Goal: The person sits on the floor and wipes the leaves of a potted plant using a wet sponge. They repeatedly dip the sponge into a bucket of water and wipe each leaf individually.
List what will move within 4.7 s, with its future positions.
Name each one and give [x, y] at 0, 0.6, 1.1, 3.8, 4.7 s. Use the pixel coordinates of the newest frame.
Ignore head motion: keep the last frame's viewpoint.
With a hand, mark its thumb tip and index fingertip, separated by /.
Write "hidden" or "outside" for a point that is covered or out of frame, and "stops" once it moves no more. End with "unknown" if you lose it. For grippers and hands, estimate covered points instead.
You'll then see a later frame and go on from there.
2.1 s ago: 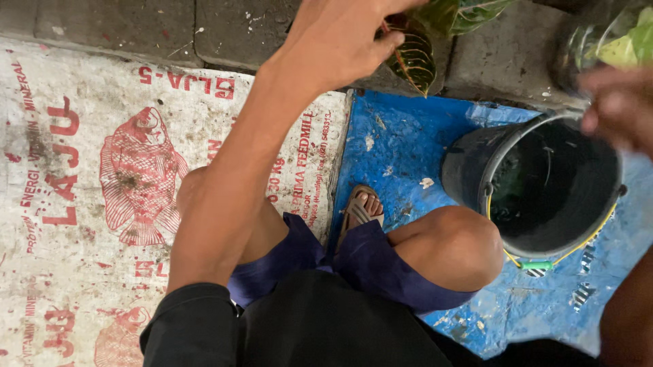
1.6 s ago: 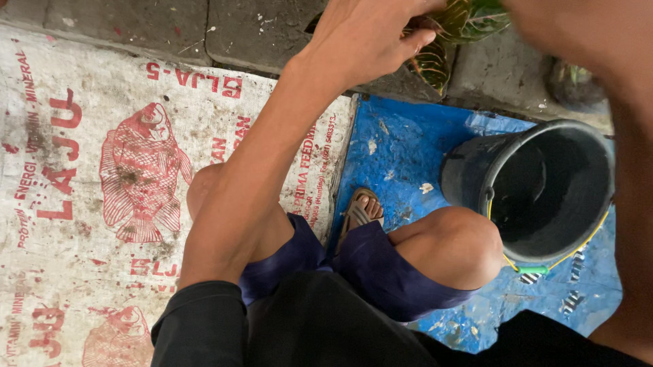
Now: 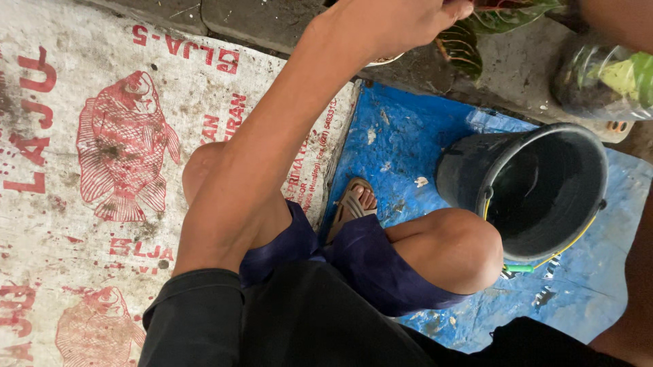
plant in white ribbed pot: [403, 43] [403, 43] [403, 43] outside outside
left hand: [468, 11]/[455, 4] [441, 33]/[427, 18] unknown
right hand: [575, 24]/[564, 3] [589, 185]/[588, 157] [519, 209]/[515, 193] outside outside

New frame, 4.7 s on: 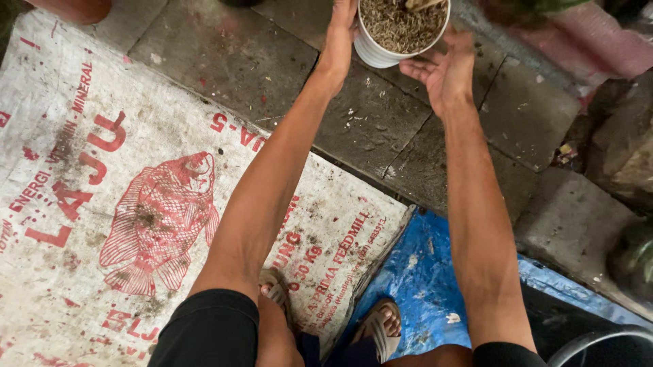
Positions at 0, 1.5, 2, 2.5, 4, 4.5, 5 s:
left hand: outside [126, 207]/[123, 192] [120, 202]/[120, 184] [102, 224]/[108, 208] [115, 218]/[122, 202] [112, 216]/[120, 199] [112, 214]/[122, 196]

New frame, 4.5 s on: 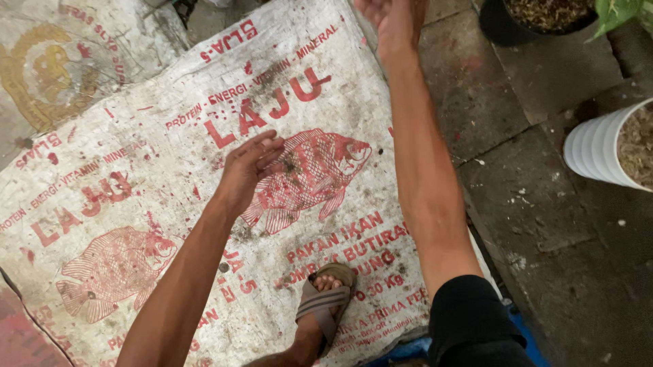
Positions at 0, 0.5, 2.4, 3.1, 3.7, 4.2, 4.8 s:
plant in terracotta pot: hidden hidden outside [344, 102] [494, 308] [562, 355] [558, 330]
left hand: [266, 141]/[273, 131] [269, 141]/[278, 130] [250, 139]/[260, 129] [237, 118]/[260, 99] [482, 252]/[499, 271] [588, 304]/[576, 326] [544, 279]/[541, 285]
right hand: outside/[393, 2] [573, 29]/[551, 30] outside [386, 134]/[380, 112] [513, 365]/[516, 341] outside outside

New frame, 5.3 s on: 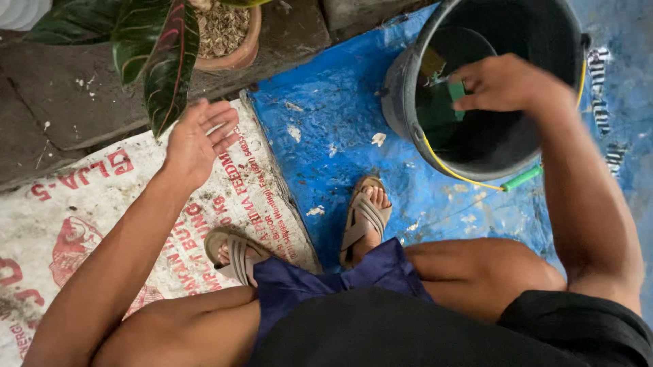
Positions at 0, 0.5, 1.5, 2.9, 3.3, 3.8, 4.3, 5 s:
yellow sponge: [432, 63] hidden hidden [454, 37] [465, 23] outside outside [127, 65]
left hand: [202, 104]/[225, 108] [255, 119]/[261, 116] [240, 139]/[257, 135] outside/[34, 62] [118, 107]/[151, 81] [60, 83]/[145, 54] [81, 15]/outside [101, 33]/outside
right hand: [454, 106]/[451, 79] [436, 101]/[436, 93] [506, 74]/[502, 76] [446, 55]/[442, 41] [425, 74]/[425, 61] outside outside [115, 80]/[88, 54]

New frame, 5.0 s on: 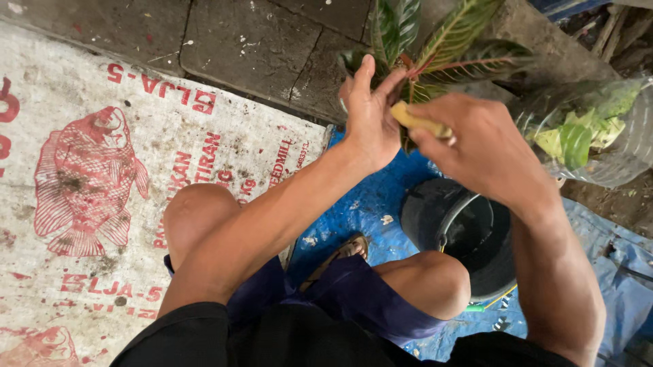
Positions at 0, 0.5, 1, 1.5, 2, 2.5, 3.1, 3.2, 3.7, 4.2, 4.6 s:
yellow sponge: [416, 120] [513, 197] [540, 193] [593, 186] [427, 102] [415, 107] [485, 172] [495, 181] [539, 222] [448, 79] [415, 93]
left hand: [366, 62]/[412, 70] [393, 75]/[427, 78] [394, 64]/[422, 72] [395, 67]/[429, 73] [380, 72]/[424, 71] [380, 73]/[427, 76] [444, 111]/[442, 109] [441, 111]/[441, 107] [421, 98]/[417, 101] [407, 98]/[421, 71] [381, 73]/[418, 69]
right hand: [420, 131]/[414, 103] [513, 209]/[520, 210] [445, 224]/[447, 219] [582, 198]/[572, 160] [430, 117]/[429, 87] [414, 120]/[410, 90] [491, 227]/[491, 225] [469, 228]/[469, 227] [538, 230]/[529, 206] [441, 91]/[434, 62] [419, 110]/[422, 97]

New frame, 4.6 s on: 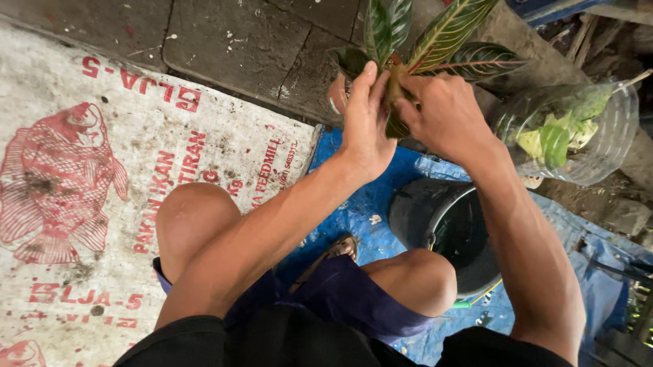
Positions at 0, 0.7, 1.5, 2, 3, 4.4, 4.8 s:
yellow sponge: [398, 90] [393, 114] [416, 136] [431, 112] [457, 71] [446, 90] [430, 88]
left hand: [365, 69]/[401, 68] [366, 65]/[397, 74] [381, 60]/[403, 65] [434, 151]/[425, 92] [435, 68]/[423, 75] [447, 67]/[420, 69] [439, 56]/[413, 61]
right hand: [401, 107]/[405, 95] [405, 123]/[401, 114] [438, 131]/[436, 133] unknown

